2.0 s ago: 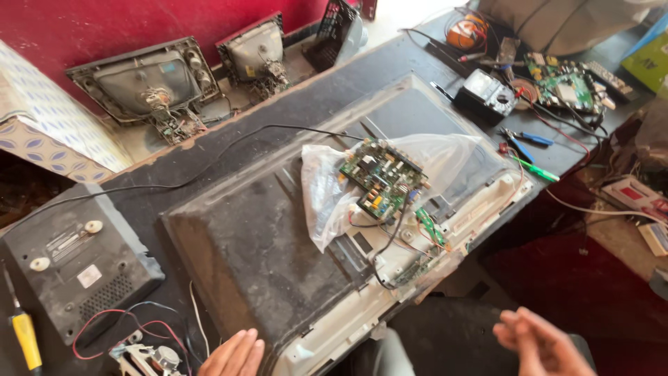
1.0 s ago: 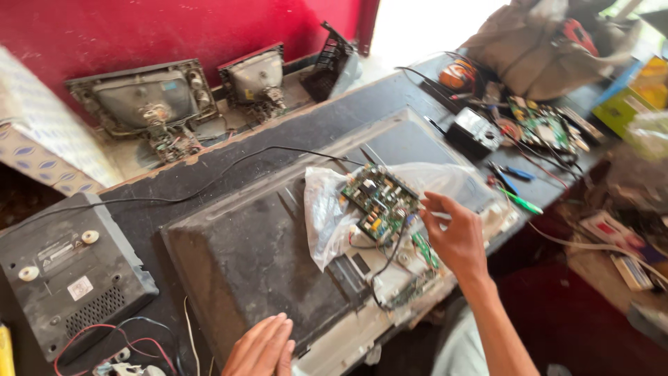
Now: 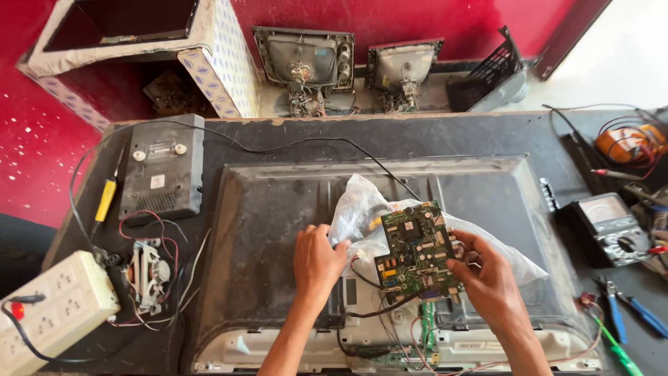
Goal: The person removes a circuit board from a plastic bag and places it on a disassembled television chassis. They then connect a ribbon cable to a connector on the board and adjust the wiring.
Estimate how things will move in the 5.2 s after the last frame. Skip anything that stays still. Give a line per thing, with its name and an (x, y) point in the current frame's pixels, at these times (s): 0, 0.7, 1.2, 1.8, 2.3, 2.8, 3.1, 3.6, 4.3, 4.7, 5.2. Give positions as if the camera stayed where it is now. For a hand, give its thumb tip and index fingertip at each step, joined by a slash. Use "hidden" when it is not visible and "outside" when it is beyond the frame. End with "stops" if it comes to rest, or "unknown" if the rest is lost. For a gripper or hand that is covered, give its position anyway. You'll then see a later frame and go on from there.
green main circuit board: (417, 251) (411, 255) (408, 260) (406, 266) (403, 262) (408, 262) (416, 261) (415, 265) (420, 256) (423, 252) (423, 252)
translucent white plastic bag: (376, 225) (355, 216) (354, 211) (331, 235) (341, 218) (321, 219) (274, 234) (255, 209) (587, 247) outside (649, 132)
left hand: (346, 243)/(329, 233) (294, 211)/(286, 202) (302, 194)/(298, 181) (285, 229)/(289, 210) (330, 237)/(335, 209) (323, 266)/(324, 264) (230, 217)/(235, 227) (217, 157)/(211, 167) (536, 230)/(558, 203) (308, 208)/(324, 195) (307, 269)/(297, 244)
right hand: (448, 262)/(450, 232) (443, 260)/(440, 232) (439, 270)/(437, 238) (436, 262)/(429, 238) (436, 260)/(429, 237) (441, 264)/(434, 238) (450, 259)/(444, 236) (446, 250)/(442, 230) (555, 174)/(596, 150) outside (657, 175)/outside

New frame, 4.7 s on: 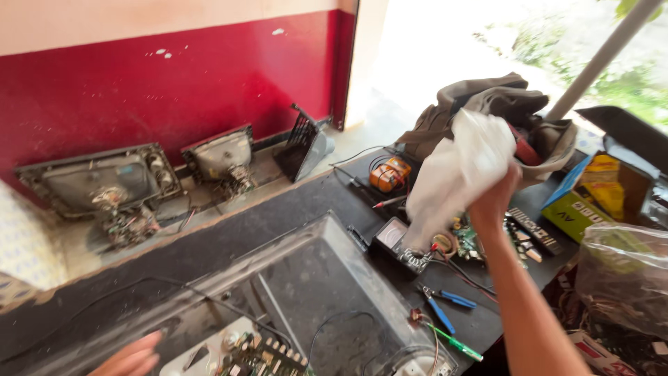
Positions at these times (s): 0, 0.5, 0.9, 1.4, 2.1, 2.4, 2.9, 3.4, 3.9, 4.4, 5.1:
green main circuit board: (261, 362) (261, 362) (261, 362) (274, 374) (275, 370) (273, 372) (241, 371) (237, 371) outside outside outside
translucent white plastic bag: (459, 172) (423, 142) stops
left hand: (138, 375)/(159, 342) outside outside outside outside outside outside outside outside outside outside
right hand: (446, 155)/(456, 148) (428, 183)/(432, 174) (334, 335)/(337, 310) (334, 343)/(332, 328) (336, 347)/(330, 332) (335, 350)/(330, 335) (312, 373)/(311, 354) (311, 372)/(311, 350) outside/(303, 351) outside/(296, 353) outside/(295, 356)

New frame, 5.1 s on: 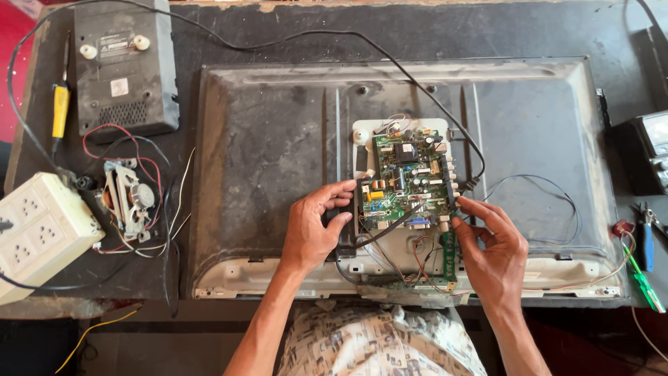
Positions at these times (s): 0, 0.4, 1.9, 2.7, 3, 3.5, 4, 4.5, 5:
green main circuit board: (407, 182) (411, 178) (413, 213) (412, 236) (417, 243) (410, 226) (406, 230) (406, 238) (406, 232)
left hand: (351, 218)/(353, 181) (353, 217)/(357, 181) (363, 249)/(358, 208) (367, 275)/(361, 232) (369, 278)/(366, 240) (367, 245)/(368, 224) (357, 235)/(361, 217) (357, 244)/(360, 229) (358, 241)/(361, 228)
right hand: (456, 220)/(460, 197) (462, 217)/(468, 191) (448, 253)/(464, 220) (459, 260)/(466, 210) (450, 267)/(462, 217) (441, 247)/(457, 199) (437, 255)/(447, 205) (435, 260)/(443, 217) (436, 252)/(445, 211)

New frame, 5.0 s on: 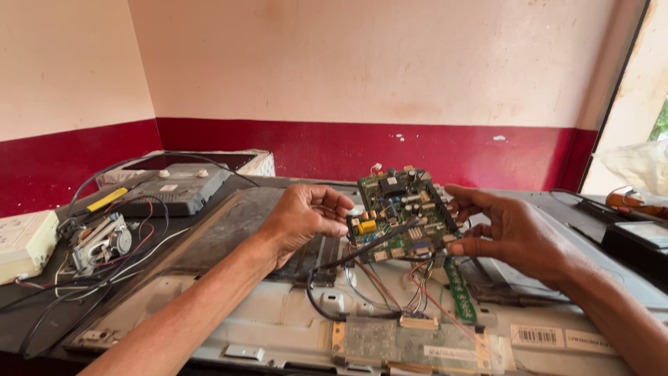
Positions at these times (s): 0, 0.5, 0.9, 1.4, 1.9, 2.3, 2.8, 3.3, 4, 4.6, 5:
green main circuit board: (402, 216) (401, 223) (401, 223) (401, 223) (399, 227) (400, 215) (394, 207) (388, 211) (388, 223) (387, 221) (392, 223)
narrow green button board: (459, 289) (459, 289) (459, 289) (459, 289) (459, 289) (459, 289) (459, 289) (459, 289) (459, 289) (470, 278) (594, 148)
thin red and black wires: (438, 306) (438, 306) (438, 306) (438, 306) (438, 306) (438, 306) (438, 306) (438, 306) (438, 306) (438, 306) (470, 277)
left hand: (345, 233)/(349, 212) (350, 226)/(350, 217) (347, 229)/(350, 217) (346, 229)/(350, 217) (347, 226)/(349, 218) (343, 217)/(348, 206) (336, 210)/(344, 190) (335, 208)/(342, 194) (340, 218)/(340, 192) (340, 219)/(346, 194) (346, 217)/(351, 190)
right hand: (452, 252)/(442, 194) (451, 254)/(440, 193) (446, 253)/(441, 190) (445, 252)/(441, 189) (446, 245)/(445, 200) (447, 236)/(447, 196) (455, 222)/(451, 186) (456, 231)/(439, 185) (456, 238)/(444, 225) (478, 299)/(471, 288) (607, 135)/(587, 144)

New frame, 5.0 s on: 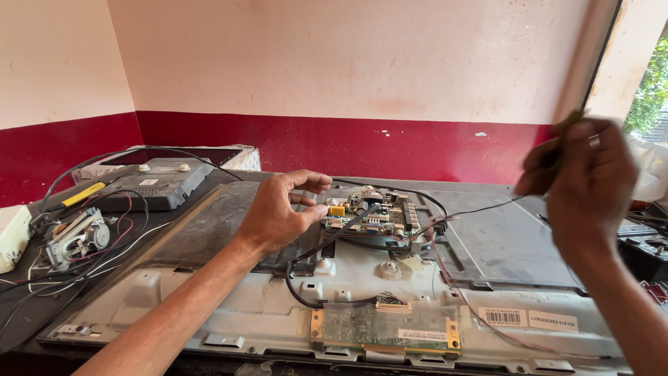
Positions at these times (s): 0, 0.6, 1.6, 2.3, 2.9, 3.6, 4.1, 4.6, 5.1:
green main circuit board: (373, 216) (379, 215) (381, 215) (378, 215) (378, 215) (377, 216) (370, 214) (369, 216) (373, 201)
narrow green button board: (562, 141) (444, 197) (481, 257) stops
thin red and black wires: (444, 266) (444, 264) (429, 191) (394, 201) (380, 191) (404, 200) (410, 193) (412, 197) (412, 191)
left hand: (326, 209)/(331, 183) (349, 237)/(354, 219) (370, 202)/(369, 199) (375, 196)/(371, 193) (339, 196)/(347, 195) (359, 203)/(348, 199) (357, 200)/(337, 196) (338, 202)/(331, 204) (333, 199)/(330, 185)
right hand: (572, 128)/(554, 136) (439, 193)/(440, 172) (473, 186)/(445, 157) (409, 213)/(412, 206) (411, 192)/(403, 183) (406, 209)/(412, 196) (407, 206)/(414, 196) (406, 213)/(412, 190) (413, 201)/(417, 162)

